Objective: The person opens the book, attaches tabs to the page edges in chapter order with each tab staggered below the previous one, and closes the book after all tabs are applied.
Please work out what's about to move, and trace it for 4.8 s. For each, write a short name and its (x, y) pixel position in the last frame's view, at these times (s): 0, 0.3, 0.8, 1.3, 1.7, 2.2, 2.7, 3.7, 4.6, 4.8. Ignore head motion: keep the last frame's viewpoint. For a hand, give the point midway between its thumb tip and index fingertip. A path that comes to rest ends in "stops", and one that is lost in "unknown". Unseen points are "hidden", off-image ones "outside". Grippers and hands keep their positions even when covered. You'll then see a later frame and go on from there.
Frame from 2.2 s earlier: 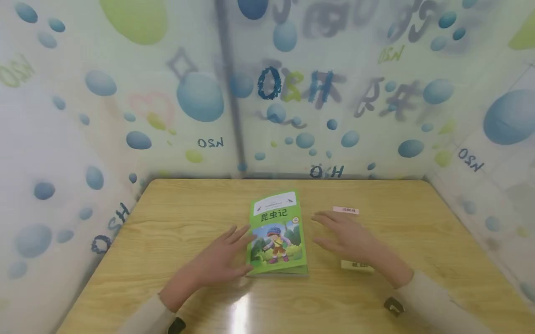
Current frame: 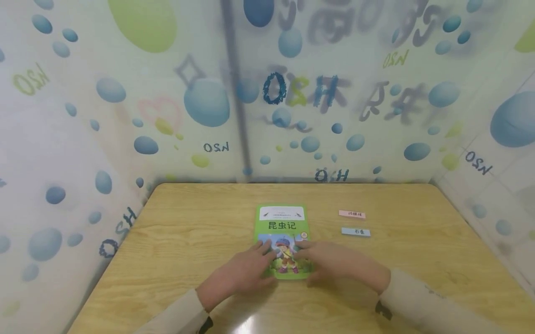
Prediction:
green-covered paperback book: (283, 241) (282, 241) (282, 241) (282, 242) (283, 240) (281, 241) (270, 241) (258, 240) stops
left hand: (272, 267) (272, 267) (274, 267) (276, 265) (277, 256) (260, 239) (230, 227) (215, 248) (259, 249) (263, 248)
right hand: (296, 271) (296, 271) (297, 261) (298, 258) (304, 255) (316, 253) (315, 256) (294, 265) (280, 270) (284, 268)

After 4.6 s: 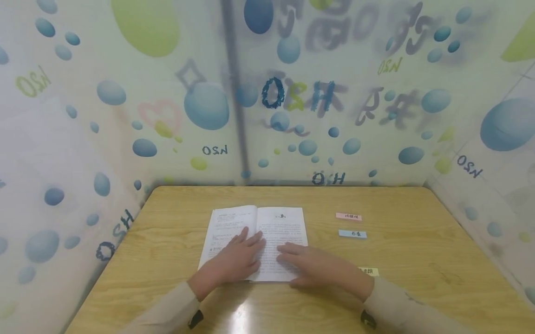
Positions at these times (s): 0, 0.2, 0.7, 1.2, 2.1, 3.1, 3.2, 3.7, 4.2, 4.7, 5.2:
green-covered paperback book: (257, 241) (260, 240) (265, 238) stops
left hand: (258, 251) (262, 250) (269, 247) (270, 252) (266, 261) (284, 256) (282, 253) (270, 245) (240, 231) (227, 235) (253, 244)
right hand: (278, 271) (282, 270) (295, 266) (298, 267) (302, 267) (305, 246) (306, 243) (316, 232) (316, 236) (312, 247) (297, 265)

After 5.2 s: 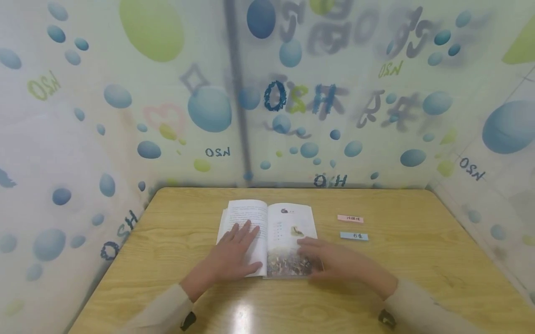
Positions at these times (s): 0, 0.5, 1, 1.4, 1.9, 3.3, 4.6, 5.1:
left hand: (254, 245) (273, 250) (270, 251) unknown
right hand: (299, 266) (298, 267) (300, 267) (300, 269) (298, 267) (307, 260) (321, 237) (324, 244)

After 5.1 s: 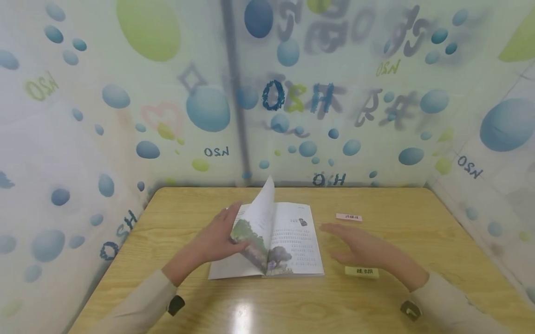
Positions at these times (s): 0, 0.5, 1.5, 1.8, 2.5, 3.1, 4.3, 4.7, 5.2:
left hand: (242, 222) (226, 227) (269, 249) (271, 250) (269, 240) (267, 207) (271, 210) (275, 222) (278, 236)
right hand: (322, 242) (316, 247) (286, 267) stops

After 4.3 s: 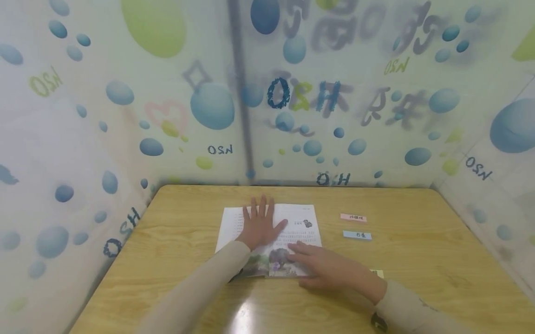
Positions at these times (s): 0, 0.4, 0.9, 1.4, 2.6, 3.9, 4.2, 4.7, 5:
pad of pink sticky tabs: (353, 217) (353, 217) (353, 217) (353, 217) (353, 218) (319, 237) (303, 241) (295, 240) (291, 241)
left hand: (274, 209) (279, 222) (281, 236) (280, 250) (272, 293) (291, 245) (290, 244) (285, 244) (282, 245)
right hand: (288, 269) (289, 269) (290, 269) (296, 267) (354, 222) (320, 240) (305, 244) (296, 242) (291, 242)

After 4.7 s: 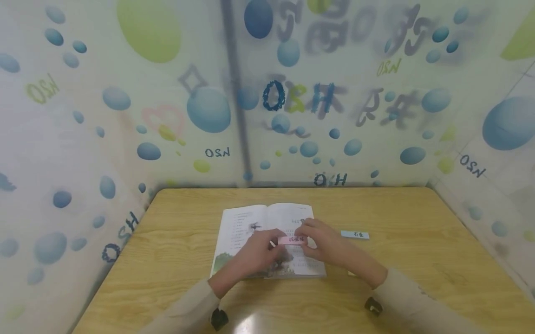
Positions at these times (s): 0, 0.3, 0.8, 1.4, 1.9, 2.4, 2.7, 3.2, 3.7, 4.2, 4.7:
pad of pink sticky tabs: (293, 240) (288, 241) (284, 241) stops
left hand: (283, 244) (279, 245) (276, 247) (277, 248) (275, 247) (275, 247) (274, 247) (274, 249) stops
right hand: (294, 242) (289, 243) (284, 243) (285, 242) (288, 242) (289, 244) (287, 245) (281, 243) (278, 244) (275, 244) (284, 236)

